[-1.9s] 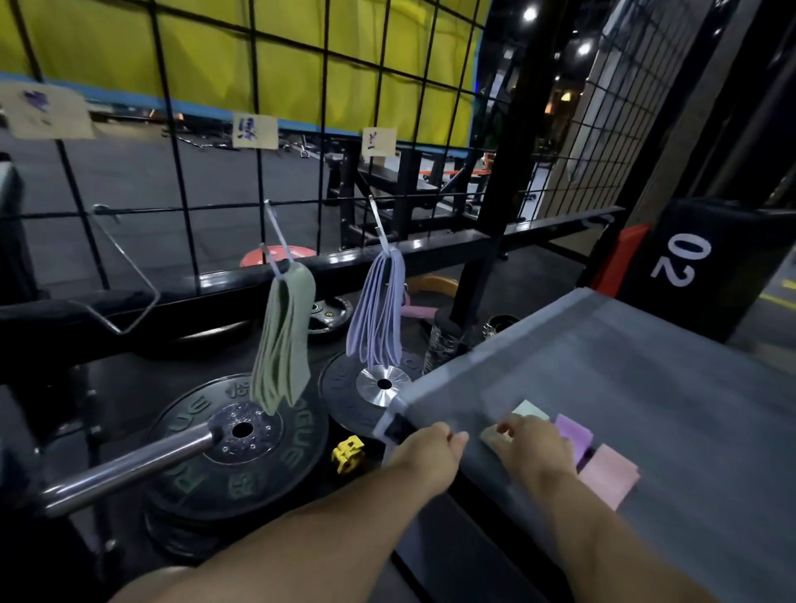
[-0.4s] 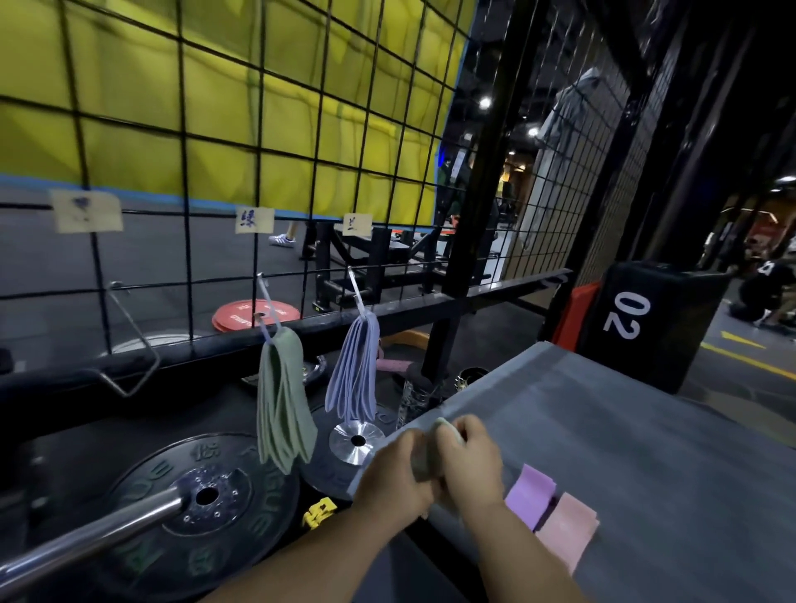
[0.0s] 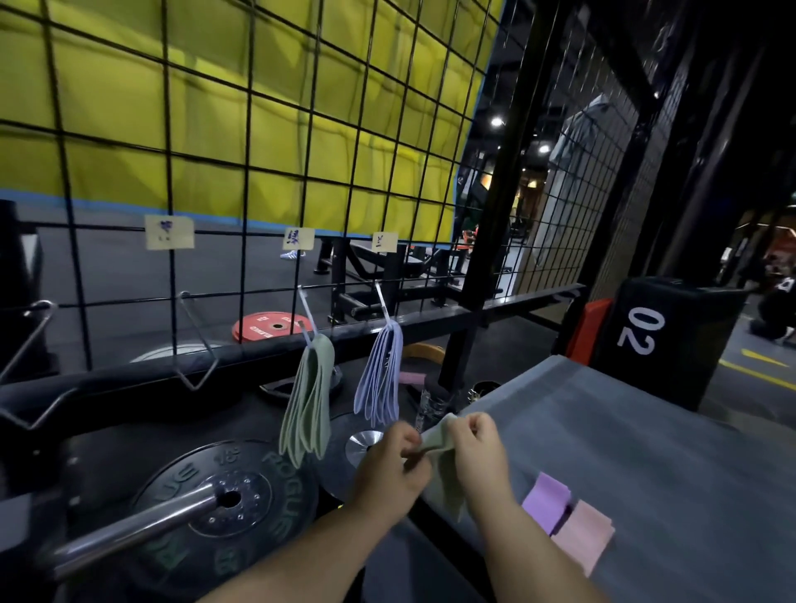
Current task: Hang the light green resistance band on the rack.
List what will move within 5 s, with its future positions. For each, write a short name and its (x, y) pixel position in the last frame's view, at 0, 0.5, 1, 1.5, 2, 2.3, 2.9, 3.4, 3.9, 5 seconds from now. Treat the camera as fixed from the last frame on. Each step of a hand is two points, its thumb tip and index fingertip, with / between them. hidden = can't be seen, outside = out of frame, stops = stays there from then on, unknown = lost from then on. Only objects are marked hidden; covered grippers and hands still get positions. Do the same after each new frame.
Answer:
light green resistance band: (442, 458) (415, 449) (364, 378) (315, 324) (303, 316) (309, 330) (324, 377) (324, 385) (332, 391) (339, 381)
left hand: (431, 460)/(422, 449) (398, 428)/(393, 436) (334, 372)/(331, 378) (283, 332)/(283, 330) (278, 330)/(282, 329) (279, 342)/(293, 329) (307, 354)/(318, 340) (315, 363)/(318, 345) (318, 348)/(323, 317) (319, 348)/(329, 321)
right hand: (449, 418)/(459, 434) (410, 397)/(422, 410) (367, 407)/(376, 384) (324, 336)/(321, 320) (316, 314)/(307, 314) (326, 329)/(312, 329) (337, 357)/(334, 367) (329, 349)/(322, 375) (331, 349)/(298, 366) (328, 349)/(313, 365)

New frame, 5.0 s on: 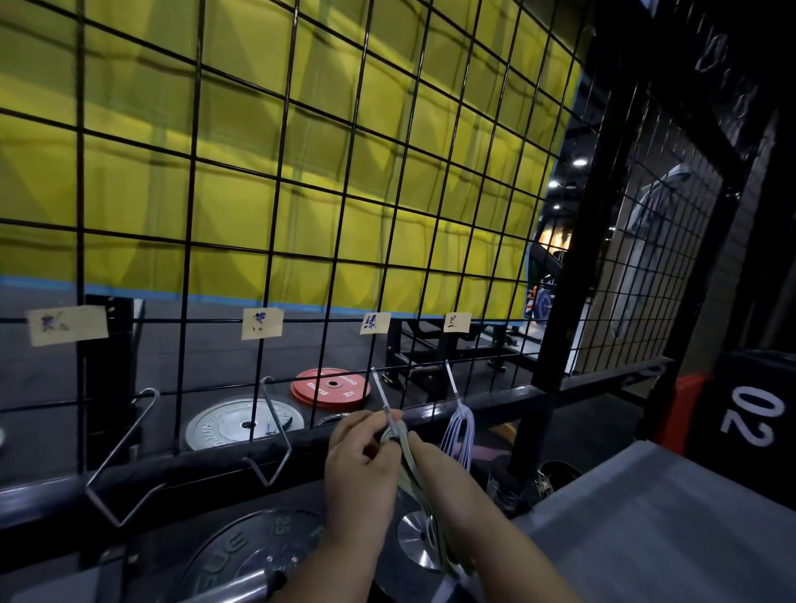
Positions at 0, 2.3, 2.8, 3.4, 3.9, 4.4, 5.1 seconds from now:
light green resistance band: (410, 479) (401, 491) (404, 503) (394, 483) (396, 493) stops
left hand: (391, 440)/(404, 413) (399, 443)/(403, 417) (407, 454)/(390, 424) (393, 463)/(383, 484) (403, 501)/(384, 512) (405, 524)/(389, 541) (401, 538)/(385, 551)

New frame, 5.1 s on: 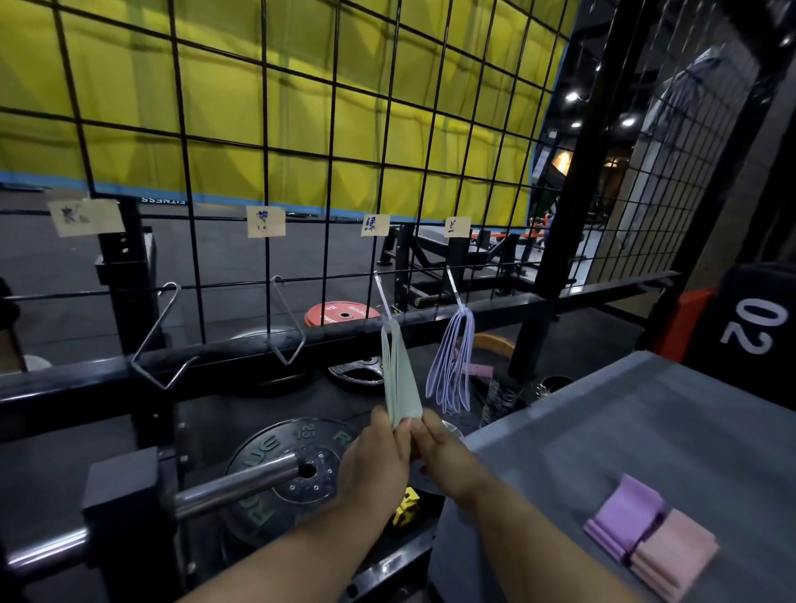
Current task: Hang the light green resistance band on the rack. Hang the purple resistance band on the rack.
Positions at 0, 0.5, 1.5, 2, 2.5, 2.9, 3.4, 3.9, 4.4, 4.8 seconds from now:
purple resistance band: (624, 513) (624, 513) (624, 513) (648, 489) (639, 489) (606, 456) (597, 505) (567, 585) (375, 536) (187, 379)
left hand: (407, 411)/(394, 423) (407, 420)/(397, 433) (524, 474)/(508, 488) (576, 499)/(554, 503) (582, 498)/(572, 463) (572, 485)/(567, 445) (535, 454)/(522, 426) (481, 405)/(464, 419) (368, 372)/(363, 389) (269, 364)/(268, 366)
right hand: (401, 421)/(395, 421) (407, 421)/(397, 427) (569, 476)/(563, 491) (609, 513)/(612, 518) (611, 465)/(614, 485) (577, 433)/(580, 448) (548, 411)/(554, 427) (486, 384)/(485, 408) (391, 399)/(402, 394) (296, 363)/(297, 351)

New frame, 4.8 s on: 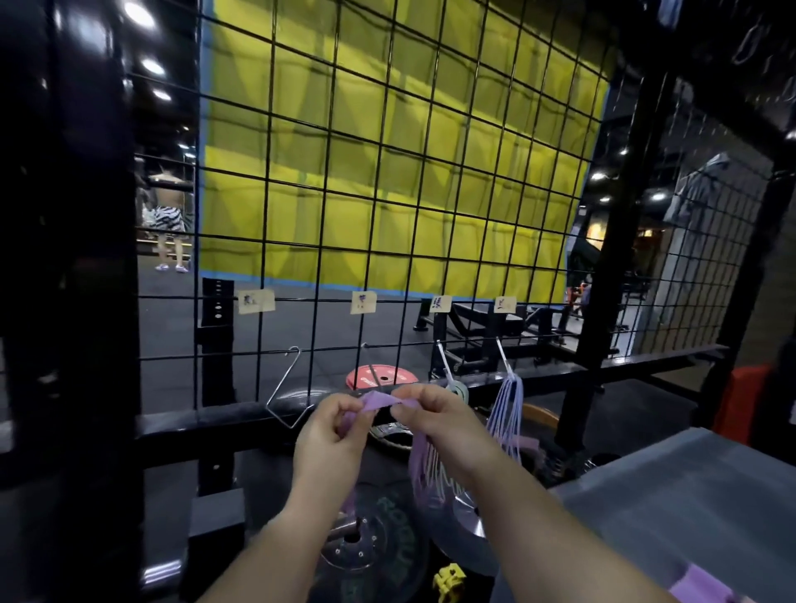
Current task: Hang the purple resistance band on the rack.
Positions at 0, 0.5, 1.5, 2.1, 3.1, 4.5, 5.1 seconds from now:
purple resistance band: (383, 405) (373, 389) (377, 409) (385, 424) (382, 441) (401, 448) (404, 442)
left hand: (367, 412)/(368, 413) (360, 400)/(362, 398) (366, 386)/(375, 378) (369, 402)/(374, 414) (378, 401)/(385, 395) (362, 383)/(378, 395) (362, 387)/(377, 395)
right hand: (388, 412)/(389, 402) (384, 387)/(381, 384) (376, 384)/(375, 390) (377, 377)/(367, 394) (392, 391)/(371, 404) (389, 404)/(386, 424) (396, 398)/(385, 422)

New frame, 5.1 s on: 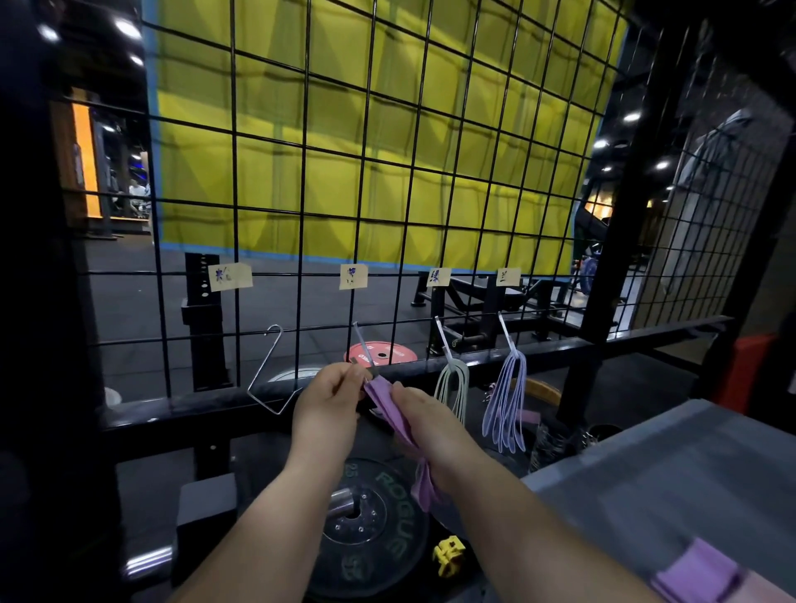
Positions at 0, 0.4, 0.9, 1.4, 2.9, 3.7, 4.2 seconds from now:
purple resistance band: (400, 429) (395, 439) (395, 447) (396, 444) (396, 444) (382, 444) (384, 439)
left hand: (353, 369)/(370, 378) (376, 383)/(375, 388) (383, 411)/(375, 438) (376, 386)/(362, 420) (370, 381)/(387, 379) (388, 437)/(378, 438) (402, 468)/(396, 482)
right hand: (391, 380)/(380, 406) (390, 396)/(385, 422) (395, 424)/(387, 448) (400, 427)/(395, 453) (400, 426)/(391, 454) (396, 455)/(392, 481) (406, 474)/(409, 499)

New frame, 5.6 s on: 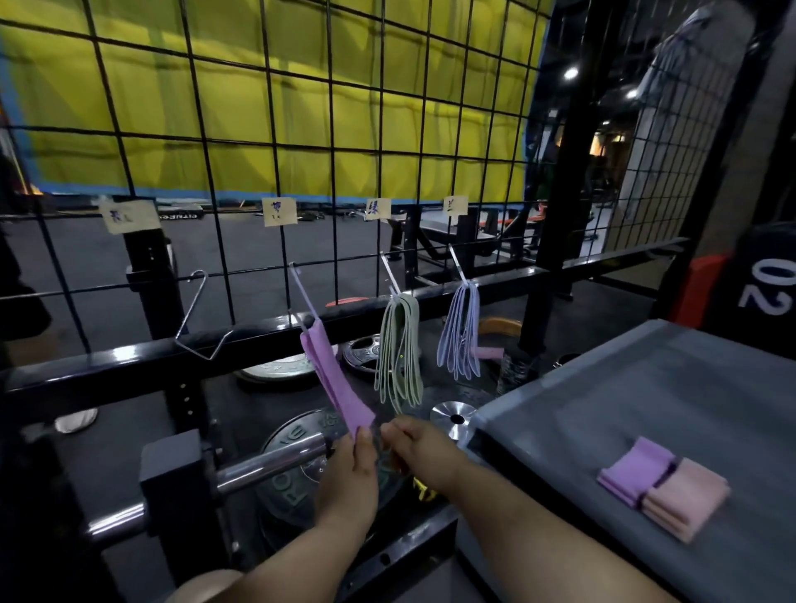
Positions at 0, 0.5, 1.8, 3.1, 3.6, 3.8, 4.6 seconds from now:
purple resistance band: (336, 377) (317, 376) stops
purple resistance band: (637, 470) (637, 470) (587, 431) (411, 399) (362, 371) (332, 349) (281, 299)
left hand: (360, 423)/(372, 437) (494, 434)/(488, 447) (578, 442)/(555, 409) (394, 383)/(377, 396) (324, 343)/(315, 365) (296, 336)/(297, 353) (263, 316)/(270, 320)
right hand: (382, 425)/(390, 448) (499, 434)/(497, 459) (598, 404)/(602, 428) (419, 346)/(412, 369) (348, 374)/(377, 356) (343, 372)/(359, 350) (292, 299)/(290, 306)

